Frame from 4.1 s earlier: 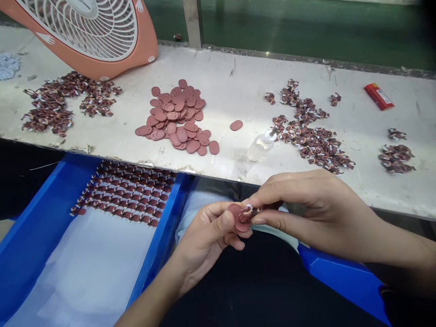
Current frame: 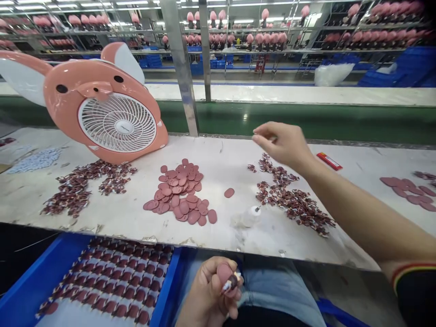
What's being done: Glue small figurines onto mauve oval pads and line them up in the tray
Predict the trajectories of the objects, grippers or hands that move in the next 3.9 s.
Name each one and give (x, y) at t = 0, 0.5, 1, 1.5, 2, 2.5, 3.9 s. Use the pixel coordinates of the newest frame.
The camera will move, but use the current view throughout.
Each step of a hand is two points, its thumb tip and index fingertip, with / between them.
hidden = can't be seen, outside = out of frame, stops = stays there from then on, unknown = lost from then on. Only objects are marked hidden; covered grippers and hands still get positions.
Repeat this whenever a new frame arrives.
mauve oval pad: (224, 272) (189, 263) (203, 279) (202, 291) (189, 265) outside (46, 320)
small brown and white figurine: (230, 283) (193, 266) (205, 290) (203, 307) (178, 281) outside (36, 319)
left hand: (218, 275)/(230, 270) (183, 264)/(197, 257) (194, 281)/(215, 272) (189, 288)/(218, 283) (189, 279)/(186, 284) (58, 319)/(52, 326) (148, 215)/(147, 207)
right hand: (254, 142)/(256, 139) (260, 127)/(261, 134) (267, 290)/(251, 279) (210, 309)/(199, 307) (197, 279)/(189, 276) (238, 294)/(229, 296) (253, 237)/(267, 210)

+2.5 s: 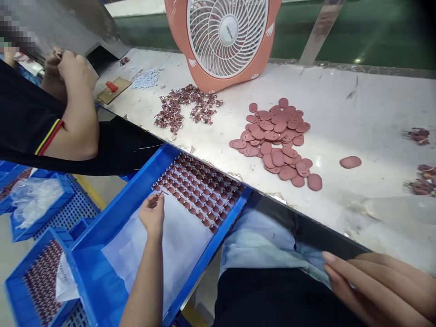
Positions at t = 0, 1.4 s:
mauve oval pad: (154, 201) (166, 193)
left hand: (162, 194)/(160, 196) (232, 149)/(230, 141)
right hand: (329, 266)/(325, 265) (376, 225)/outside

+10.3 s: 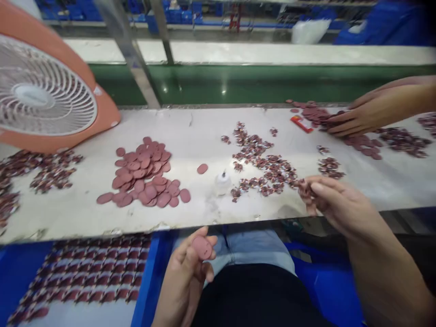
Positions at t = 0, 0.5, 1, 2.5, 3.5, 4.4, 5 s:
mauve oval pad: (202, 247) (197, 257) (200, 262) (198, 270) (195, 261) (179, 311) (172, 297)
small brown and white figurine: (302, 185) (210, 239) (214, 239) (201, 269) (202, 263) outside (178, 321)
left hand: (198, 241)/(204, 230) (192, 254)/(205, 242) (191, 257)/(210, 250) (192, 261)/(211, 268) (194, 253)/(206, 262) outside/(195, 285) (161, 304)/(188, 272)
right hand: (306, 183)/(295, 188) (215, 245)/(210, 239) (218, 248)/(213, 240) (210, 272)/(203, 272) (212, 263)/(203, 266) unknown

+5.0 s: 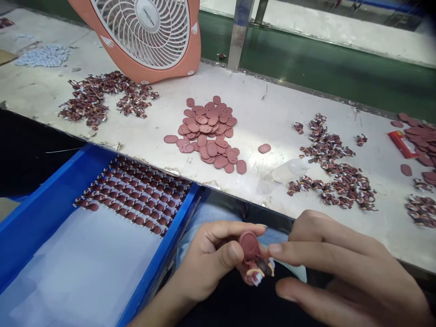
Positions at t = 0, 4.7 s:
mauve oval pad: (249, 245) (272, 206)
left hand: (243, 246)/(263, 231) (260, 205)/(267, 216)
right hand: (285, 276)/(272, 257) (279, 216)/(273, 205)

